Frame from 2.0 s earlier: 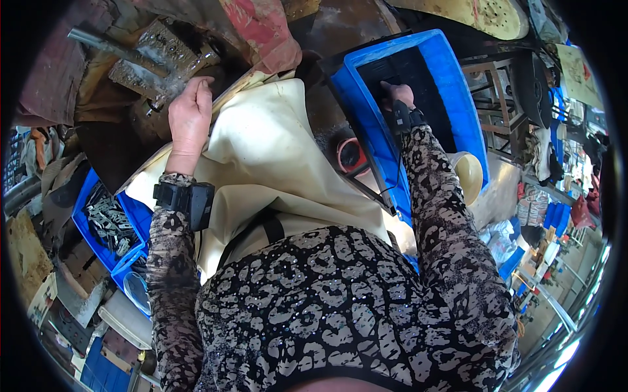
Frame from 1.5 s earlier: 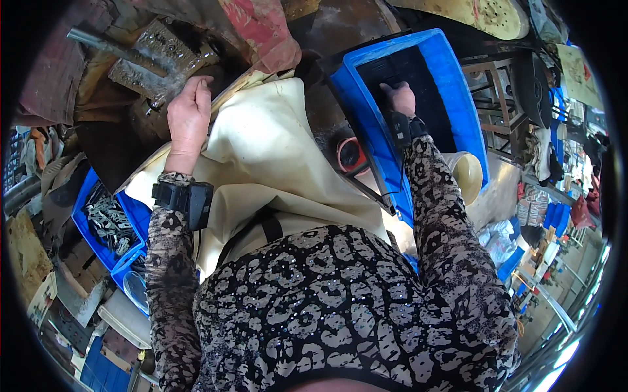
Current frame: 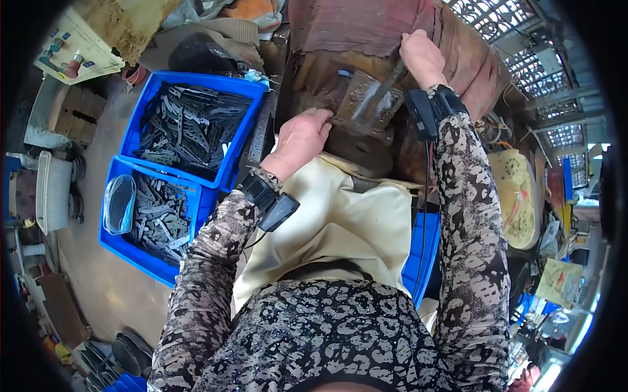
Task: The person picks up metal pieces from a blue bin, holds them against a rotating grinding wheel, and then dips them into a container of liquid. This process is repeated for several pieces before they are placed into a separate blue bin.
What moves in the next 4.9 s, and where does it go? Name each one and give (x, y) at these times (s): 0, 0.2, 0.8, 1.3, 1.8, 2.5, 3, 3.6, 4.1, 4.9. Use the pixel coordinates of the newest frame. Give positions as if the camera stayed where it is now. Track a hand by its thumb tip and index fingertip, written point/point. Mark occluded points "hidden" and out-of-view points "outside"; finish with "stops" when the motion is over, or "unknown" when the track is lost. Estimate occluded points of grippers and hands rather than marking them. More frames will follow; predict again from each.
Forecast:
metal clamp fixture with lever handle: (371, 101) (365, 103) (352, 147) (344, 159) stops
thin dark metal blade: hidden hidden hidden hidden (395, 135) (392, 148) (402, 143) (394, 143) (395, 143) (388, 147)
left hand: (327, 126)/(328, 118) (317, 112)/(318, 100) (310, 122)/(314, 117) (314, 134)/(311, 135) (252, 152)/(247, 152) (158, 147)/(154, 147) (149, 155)/(146, 152) (153, 245)/(145, 228) (169, 254)/(163, 243) (159, 173)/(165, 167)
right hand: (405, 31)/(417, 39) (402, 46)/(413, 52) (343, 219)/(354, 205) (360, 203)/(363, 184) (384, 145)/(378, 143) (386, 159)/(382, 157) (397, 159)/(392, 154) (390, 153)/(386, 151) (388, 153)/(385, 150) (382, 156)/(383, 152)

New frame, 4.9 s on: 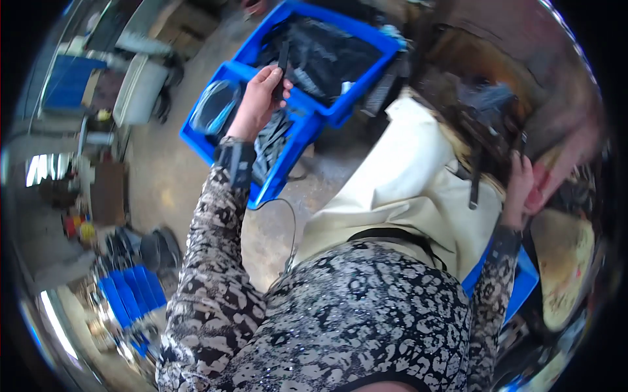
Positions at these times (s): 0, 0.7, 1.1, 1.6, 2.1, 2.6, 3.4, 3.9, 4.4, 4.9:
metal clamp fixture with lever handle: (481, 132) (481, 132) (481, 132) (481, 132) (490, 124) (491, 97) (486, 93) (487, 94) (502, 132) (502, 132)
thin dark metal blade: (521, 146) (513, 146) (511, 146) (510, 144) (519, 150) (522, 148) (517, 148) (518, 148) (513, 185) (513, 190)
flat dark metal blade blank: (283, 62) hidden hidden (490, 119) hidden hidden hidden hidden hidden hidden
left hand: (278, 73)/(286, 70) (451, 97)/(467, 102) (450, 99)/(469, 108) (456, 131)/(480, 134) (478, 170)/(495, 167) (527, 55)/(525, 36) (525, 49)/(517, 25) (532, 49)/(525, 29) (363, 46)/(363, 39) (350, 67)/(353, 67)
right hand: (513, 153)/(514, 149) (510, 151)/(510, 154) (510, 149)/(509, 152) (509, 150)/(508, 151) (515, 153)/(521, 153) (517, 154)/(523, 153) (513, 153)/(519, 152) (513, 154)/(519, 153) (506, 183)/(509, 185) (510, 187)/(514, 189)

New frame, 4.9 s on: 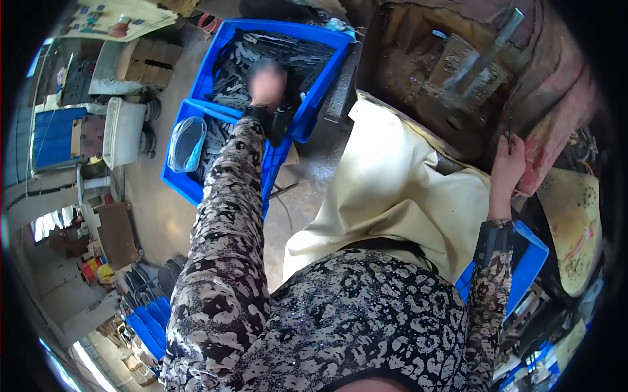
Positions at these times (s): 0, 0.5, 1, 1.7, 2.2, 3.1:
thin dark metal blade: (509, 139) (507, 137) (524, 170) (540, 216) (522, 218) (525, 141)
left hand: (280, 81)/(283, 77) (264, 88)/(266, 84) (309, 100)/(306, 73) (431, 74)/(440, 67) (426, 69)/(430, 60) (365, 50)/(379, 44)
right hand: (505, 138)/(510, 135) (503, 139)/(508, 137) (487, 124)/(486, 125) (532, 222)/(531, 218) (512, 224)/(513, 219) (514, 155)/(511, 153)

